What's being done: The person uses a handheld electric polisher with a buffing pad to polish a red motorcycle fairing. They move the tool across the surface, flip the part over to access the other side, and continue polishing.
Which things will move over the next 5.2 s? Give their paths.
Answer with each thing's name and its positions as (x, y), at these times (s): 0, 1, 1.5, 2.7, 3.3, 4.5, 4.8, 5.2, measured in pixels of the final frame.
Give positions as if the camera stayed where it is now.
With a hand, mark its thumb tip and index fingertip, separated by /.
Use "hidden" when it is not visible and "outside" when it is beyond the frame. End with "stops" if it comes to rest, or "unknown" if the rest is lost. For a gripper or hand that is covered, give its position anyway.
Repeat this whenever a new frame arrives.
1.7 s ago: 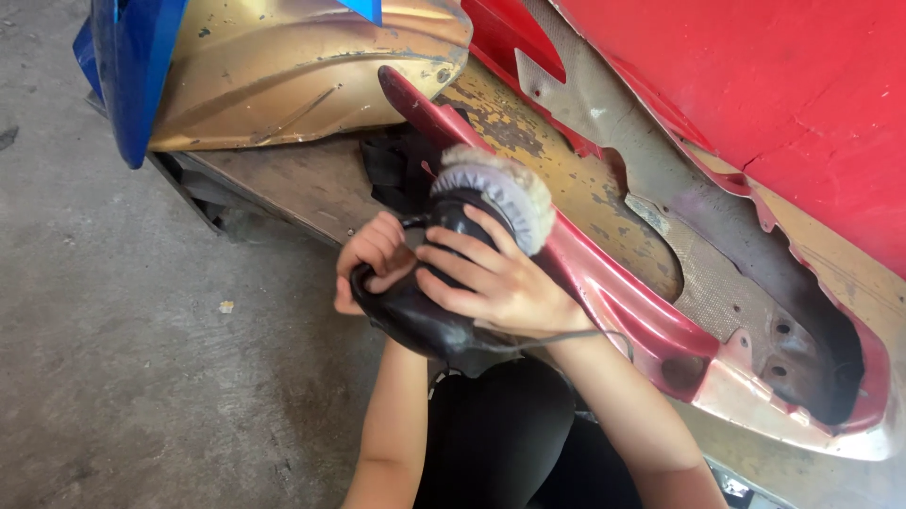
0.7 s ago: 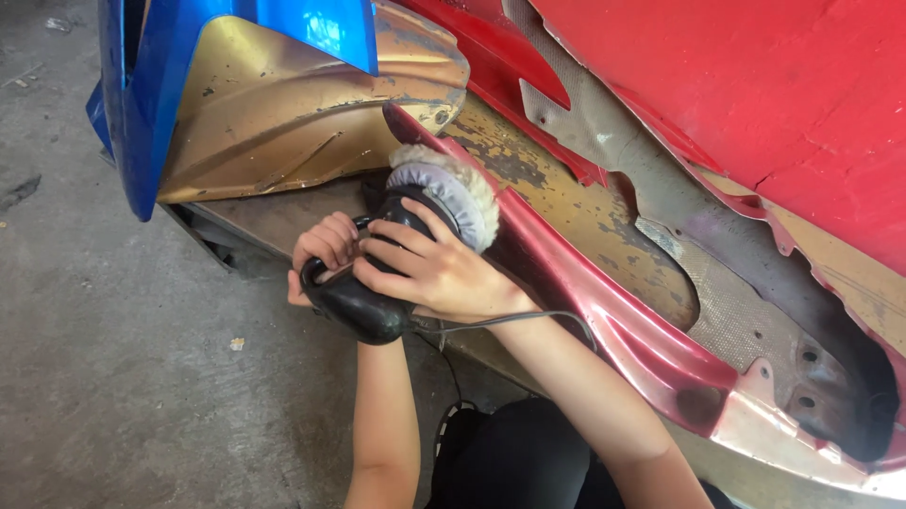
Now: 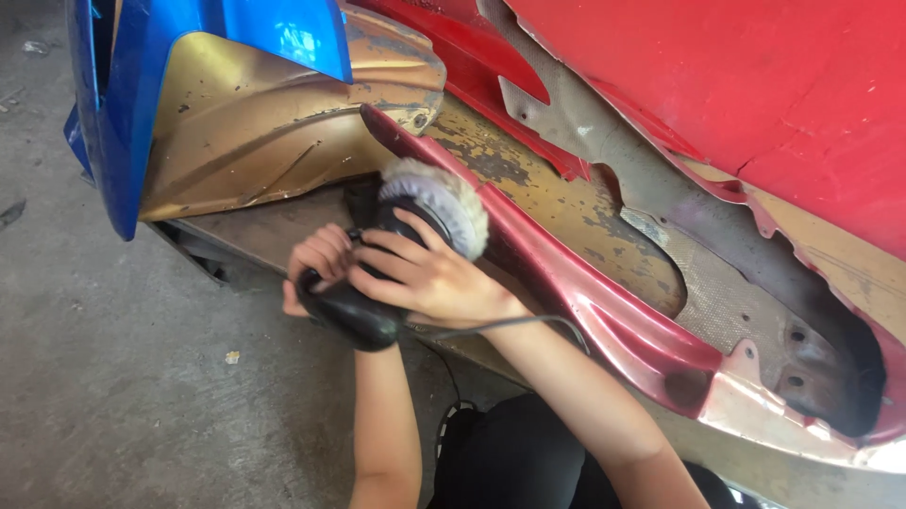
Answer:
black electric polisher with buffing pad: (394, 254) (479, 340) (503, 366) (592, 412) (624, 424) (754, 420) (797, 453) (797, 461)
left hand: (286, 285)/(326, 278) (379, 356)/(398, 353) (413, 382)/(411, 382) (491, 430)/(509, 422) (548, 432)/(544, 420) (758, 380)/(708, 355) (824, 417)/(770, 384) (832, 430)/(778, 400)
right hand: (393, 305)/(354, 271) (486, 368)/(474, 365) (519, 384)/(512, 384) (605, 435)/(610, 426) (635, 451)/(635, 434) (708, 437)/(777, 388) (744, 462)/(835, 428) (749, 470)/(823, 434)

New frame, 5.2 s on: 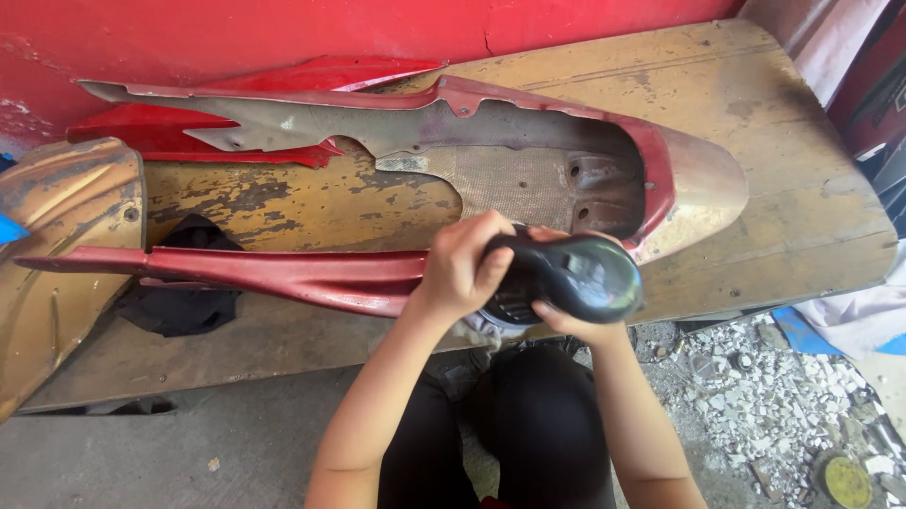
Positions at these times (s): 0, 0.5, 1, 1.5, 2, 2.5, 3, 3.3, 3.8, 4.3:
black electric polisher with buffing pad: (545, 280) (558, 260) (556, 261) (543, 272) (536, 275) (554, 278) (547, 254) (598, 268) (624, 272) (615, 240)
left hand: (511, 251)/(502, 241) (533, 222)/(518, 223) (532, 229)/(516, 225) (519, 245)/(500, 235) (503, 262)/(485, 247) (513, 268)/(499, 251) (490, 233)/(487, 224) (566, 247)/(548, 234) (596, 243)/(576, 232) (594, 192)/(574, 197)
right hand: (535, 307)/(572, 234) (546, 284)/(586, 215) (546, 287)/(586, 216) (534, 299)/(565, 232) (522, 309)/(549, 244) (534, 313)/(553, 251) (533, 288)/(566, 207) (582, 297)/(626, 226) (602, 298)/(651, 233) (602, 263)/(631, 216)

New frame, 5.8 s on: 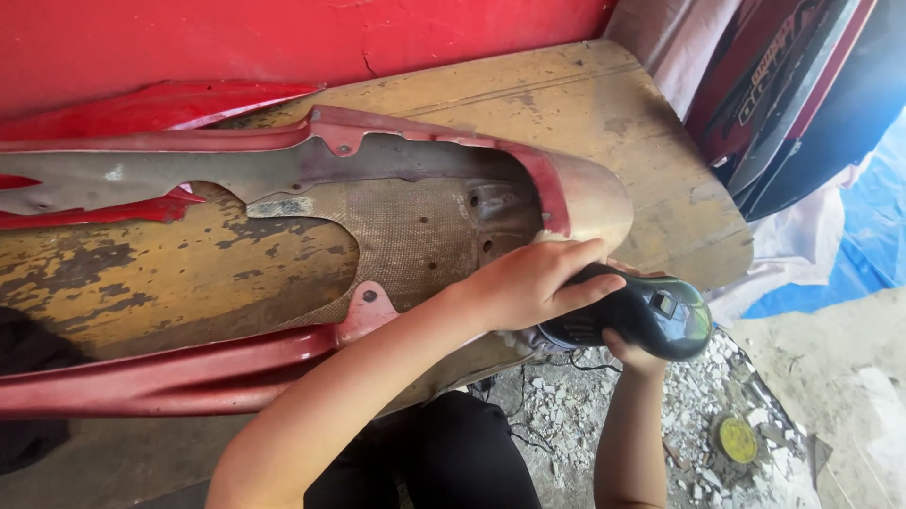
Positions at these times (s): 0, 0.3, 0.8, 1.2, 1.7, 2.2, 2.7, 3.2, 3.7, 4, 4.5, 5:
black electric polisher with buffing pad: (626, 311) (623, 278) (636, 288) (633, 240) (628, 252) (590, 262) (493, 214) (447, 230) (431, 228) (427, 210) stops
left hand: (617, 282)/(606, 262) (618, 240)/(606, 231) (620, 264)/(600, 251) (628, 195)/(606, 201) (616, 214)/(596, 212) (569, 224)/(548, 224) (450, 174)/(438, 180) (398, 199)/(395, 231) (381, 193)/(381, 234) (374, 170)/(382, 209) stops
right hand: (605, 333)/(642, 272) (608, 296)/(648, 235) (606, 313)/(662, 256) (616, 261)/(660, 217) (614, 272)/(653, 216) (582, 285)/(602, 236) (497, 238)/(508, 191) (448, 258)/(450, 211) (429, 257)/(430, 204) (426, 236)/(427, 193) stops

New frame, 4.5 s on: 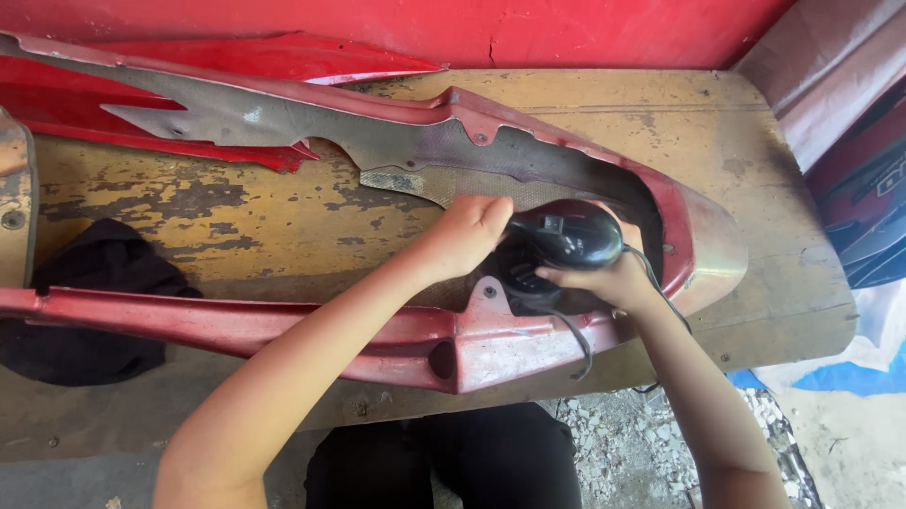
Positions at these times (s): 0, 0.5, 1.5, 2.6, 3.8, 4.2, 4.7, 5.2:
black electric polisher with buffing pad: (552, 249) (550, 248) (583, 255) (619, 257) (706, 365) (703, 343) (730, 345) (755, 380)
left hand: (503, 201)/(495, 231) (501, 198)/(494, 231) (549, 198)/(538, 231) (586, 182)/(577, 217) (724, 310)/(687, 323) (738, 289)/(689, 307) (770, 297)/(737, 301) (801, 339)/(758, 338)
right hand: (543, 275)/(557, 227) (542, 275)/(553, 225) (587, 288)/(594, 253) (624, 273)/(651, 227) (666, 372)/(723, 321) (678, 350)/(725, 313) (696, 347)/(753, 313) (713, 378)/(774, 343)

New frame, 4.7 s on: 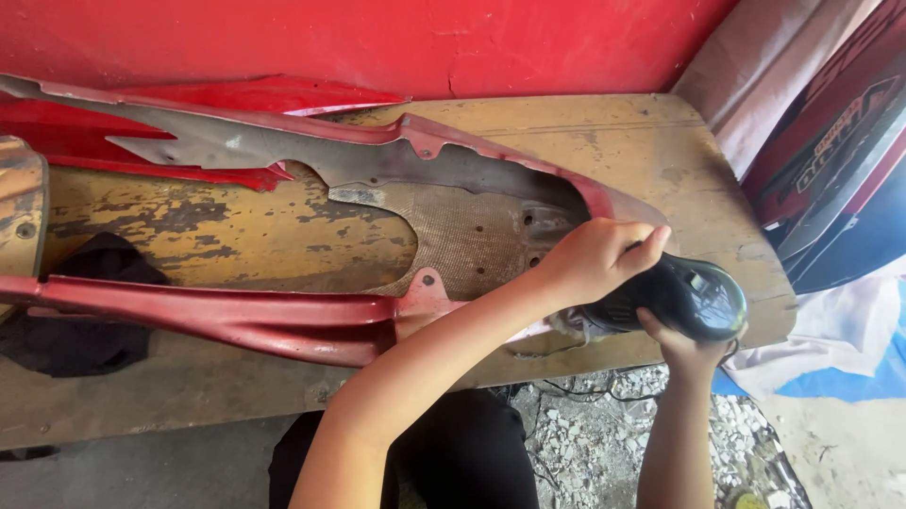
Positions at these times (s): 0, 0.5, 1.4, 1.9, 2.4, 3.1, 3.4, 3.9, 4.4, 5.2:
black electric polisher with buffing pad: (660, 300) (684, 329) (718, 326) (735, 308) (767, 297) (768, 306) (762, 305) (787, 302) (741, 301) (747, 315)
left hand: (666, 240)/(653, 254) (696, 274)/(673, 285) (709, 285)/(696, 278) (708, 283)/(700, 252) (647, 300)/(647, 261) (518, 304)/(514, 263) (417, 373)/(385, 277) (411, 370)/(384, 277) (412, 368)/(384, 275) (412, 363)/(383, 278)
right hand: (641, 312)/(688, 279) (660, 341)/(711, 306) (697, 334)/(744, 308) (717, 311)/(749, 303) (749, 288)/(776, 290) (717, 309)/(815, 316) (709, 335)/(784, 332) (792, 296)/(813, 294) (803, 294)/(756, 301) (792, 323)/(821, 307)

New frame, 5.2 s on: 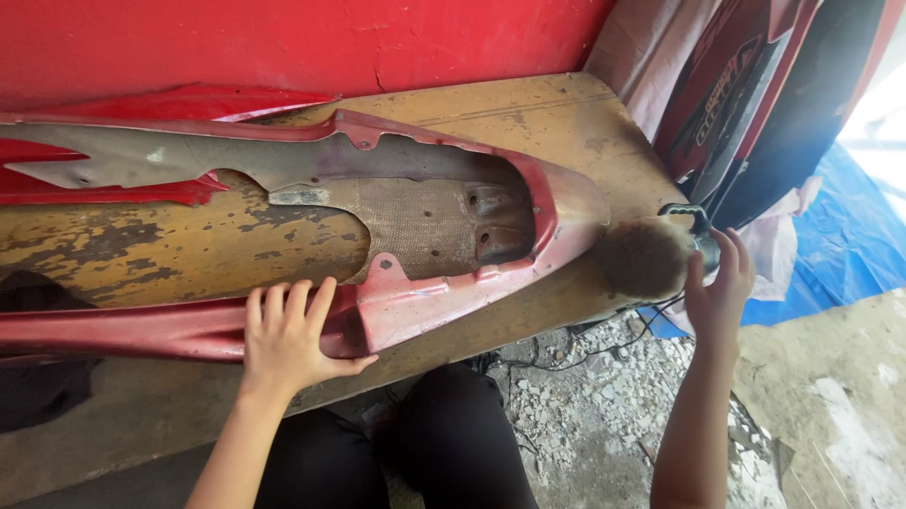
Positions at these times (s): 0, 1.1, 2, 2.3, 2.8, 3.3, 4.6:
black electric polisher with buffing pad: (660, 254) (683, 308) stops
large red motorcycle tail fairing: (319, 320) (333, 287) (338, 276) (337, 276) (329, 278) (300, 239) (287, 184)
left hand: (371, 358)/(326, 280) (394, 352)/(320, 221) (225, 347)/(69, 320) (212, 336)/(63, 312) (199, 320)/(66, 281) (209, 262)/(29, 284) (197, 277)/(55, 93)
right hand: (696, 254)/(714, 236) (509, 284)/(490, 215) (493, 273)/(504, 176) (503, 262)/(500, 169) (518, 262)/(507, 154) (514, 215)/(499, 101) (510, 196)/(498, 41)

